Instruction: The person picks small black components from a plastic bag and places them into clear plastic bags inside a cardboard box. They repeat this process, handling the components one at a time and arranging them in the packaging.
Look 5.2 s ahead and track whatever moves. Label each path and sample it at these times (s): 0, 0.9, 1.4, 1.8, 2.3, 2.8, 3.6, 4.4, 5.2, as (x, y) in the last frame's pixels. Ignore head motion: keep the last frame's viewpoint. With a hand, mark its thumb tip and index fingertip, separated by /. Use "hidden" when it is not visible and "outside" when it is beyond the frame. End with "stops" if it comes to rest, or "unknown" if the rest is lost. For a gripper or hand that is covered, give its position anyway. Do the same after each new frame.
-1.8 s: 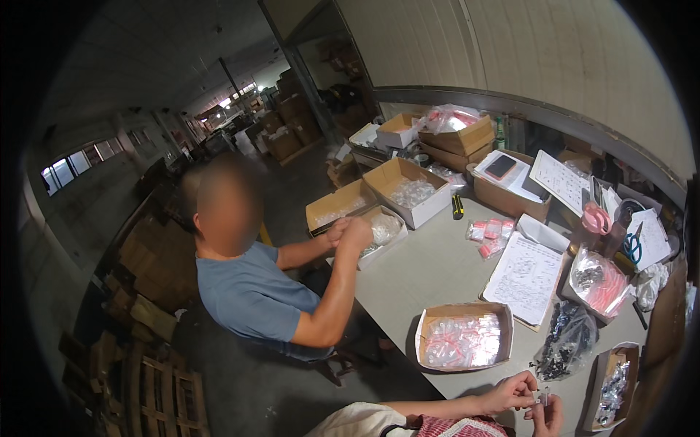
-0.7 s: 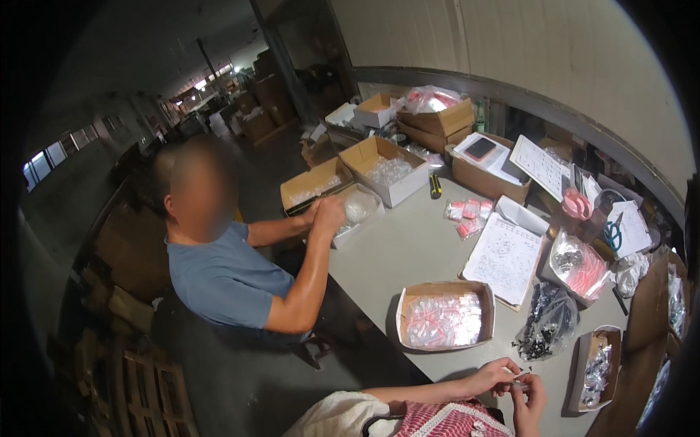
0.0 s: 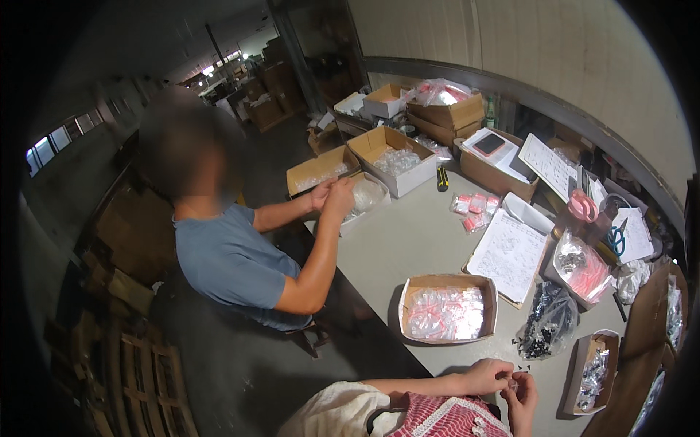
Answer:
small clear zip bag: hidden hidden hidden hidden (470, 301) (486, 337) (514, 365) (496, 382) hidden
left hand: (504, 385)/(503, 378) (507, 389)/(508, 388) (505, 383)/(509, 381) (474, 315)/(471, 295) (466, 305)/(468, 310) (483, 326)/(485, 327) (477, 325)/(483, 314) (497, 373)/(497, 372) (502, 393)/(496, 389)
right hand: (509, 383)/(513, 379) (528, 389)/(518, 389) (511, 391)/(514, 387) (540, 386)/(542, 379) (511, 371)/(519, 359) (496, 334)/(496, 333) (513, 370)/(514, 365) (499, 385)/(499, 386) (491, 397)/(498, 403)

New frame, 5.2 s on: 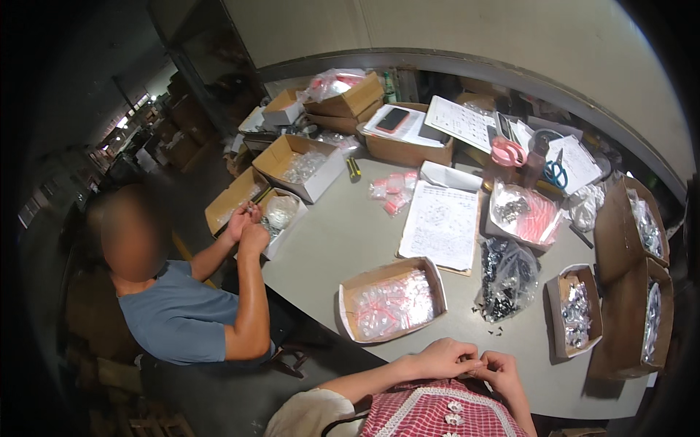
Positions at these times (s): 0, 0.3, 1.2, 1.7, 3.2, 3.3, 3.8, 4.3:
small clear zip bag: hidden hidden (491, 347) (489, 357) (469, 342) (464, 343) stops
left hand: (478, 365)/(471, 363) (475, 367)/(472, 367) (484, 361)/(490, 342) (486, 367)/(489, 357) (474, 348)/(468, 341) stops
right hand: (470, 371)/(481, 374) (473, 373)/(479, 377) (496, 348)/(502, 345) (489, 368)/(497, 363) (483, 338)/(487, 334) (475, 345)/(477, 336) (486, 331)/(490, 329) (487, 330)/(489, 327)

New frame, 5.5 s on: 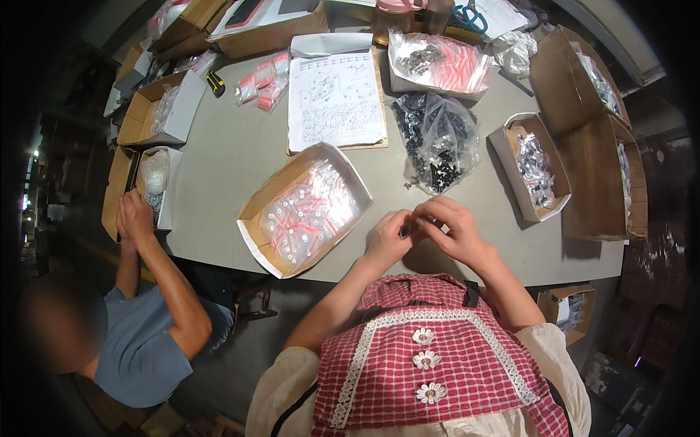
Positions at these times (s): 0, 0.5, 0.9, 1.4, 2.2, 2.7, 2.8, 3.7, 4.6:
small clear zip bag: (406, 229) (425, 232) (432, 229) (435, 254) (430, 237) hidden hidden hidden hidden
small clear zip bag: hidden hidden hidden hidden hidden hidden (340, 195) (396, 231) (422, 263)
left hand: (422, 232)/(414, 219) (438, 242)/(429, 220) (428, 230)/(424, 228) (438, 250)/(435, 248) (421, 221)/(422, 228) (340, 197)/(324, 188) (351, 200)/(342, 202) (370, 210)/(393, 198) (423, 251)/(416, 259)
right hand: (424, 224)/(418, 216) (428, 243)/(426, 231) (437, 237)/(444, 221) (444, 252)/(445, 252) (435, 258)/(433, 255) (457, 226)/(447, 215) (433, 242)/(425, 236) (418, 228)/(415, 228) (430, 259)/(435, 265)

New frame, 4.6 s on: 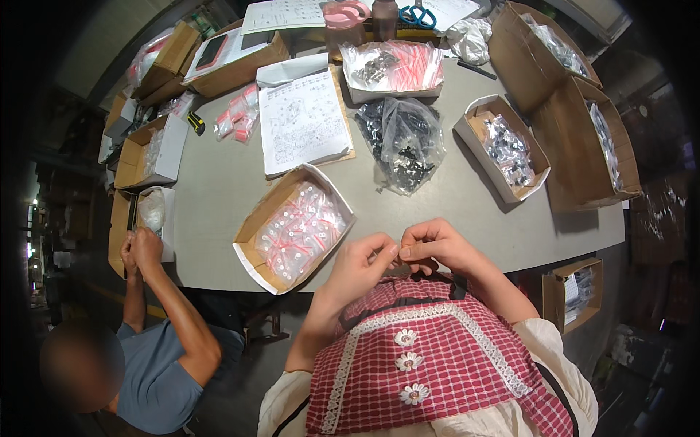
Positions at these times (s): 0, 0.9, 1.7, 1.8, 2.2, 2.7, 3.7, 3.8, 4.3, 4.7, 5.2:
small clear zip bag: (398, 260) (397, 254) (394, 236) (384, 235) (376, 231) (388, 234) (387, 229) (384, 231) (384, 237) (388, 237) (391, 229)
small black screw: (378, 190) (378, 190) (378, 190) (378, 190) (378, 190) (378, 190) (378, 190) (378, 190) (380, 210) (383, 230) hidden
left hand: (397, 248)/(393, 258) (397, 244)/(395, 248) (396, 247)/(391, 225) (392, 243)/(383, 225) (384, 239)/(374, 223) (399, 240)/(391, 225) (393, 238)/(386, 221) (393, 237)/(386, 220) (392, 242)/(386, 224) (390, 244)/(386, 224) (392, 245)/(397, 233)
right hand: (404, 255)/(411, 260) (403, 250)/(408, 257) (401, 233)/(398, 222) (401, 223)/(397, 211) (399, 203)/(395, 195) (421, 213)/(421, 208) (401, 225)/(401, 218) (402, 211)/(401, 201) (384, 200)/(384, 193) (406, 236)/(393, 226) (397, 223)/(398, 220)

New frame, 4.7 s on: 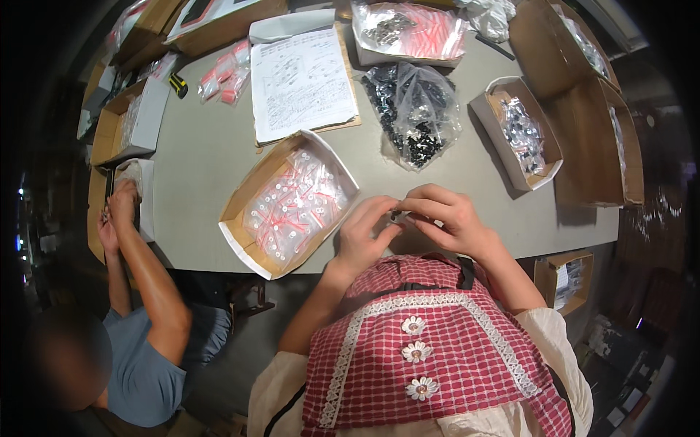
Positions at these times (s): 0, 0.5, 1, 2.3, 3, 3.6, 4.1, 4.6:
small clear zip bag: (396, 217) (399, 209) (402, 208) (396, 229) (397, 224) (445, 182) (479, 172) hidden
left hand: (395, 224)/(394, 203) (400, 226)/(404, 212) (391, 222)/(400, 214) (392, 220)/(388, 218) (390, 210)/(397, 215) (324, 202)/(308, 191) (352, 205)/(346, 196) (359, 204)/(345, 167)
right hand: (418, 220)/(406, 208) (407, 203)/(407, 200) (415, 205)/(412, 199) (402, 226)/(403, 220) (420, 217)/(418, 219) (457, 184)/(444, 172) (492, 176)/(482, 162) (416, 203)/(413, 176)

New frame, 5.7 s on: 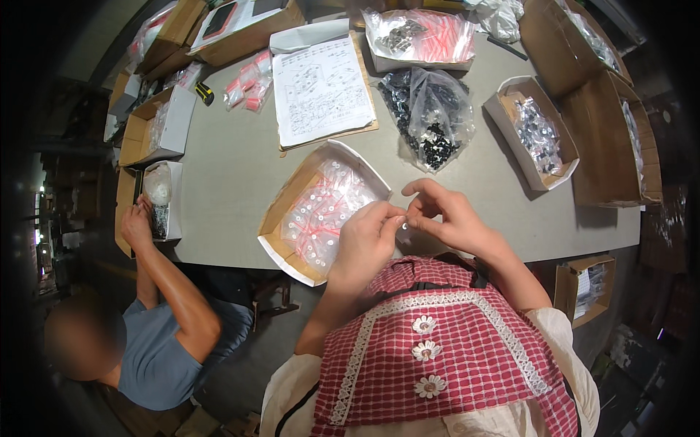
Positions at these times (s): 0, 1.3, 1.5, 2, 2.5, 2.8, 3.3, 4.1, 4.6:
small clear zip bag: (404, 226) (419, 231) (421, 229) (425, 225) (424, 209) (412, 207) (416, 209) (424, 219) (432, 219)
left hand: (400, 218)/(398, 214) (406, 210)/(400, 190) (416, 224)/(411, 223) (420, 234)/(414, 229) (422, 222)/(423, 196) (416, 215)/(415, 191) (421, 218)/(419, 194) (432, 227)/(431, 205) (437, 228)/(434, 204)
right hand: (412, 221)/(408, 200) (424, 230)/(428, 231) (423, 232)/(430, 234) (434, 225)/(442, 223) (435, 205)/(441, 208) (434, 166)/(438, 152) (443, 174)/(444, 166) (474, 189)/(466, 180) (462, 208)/(460, 188)

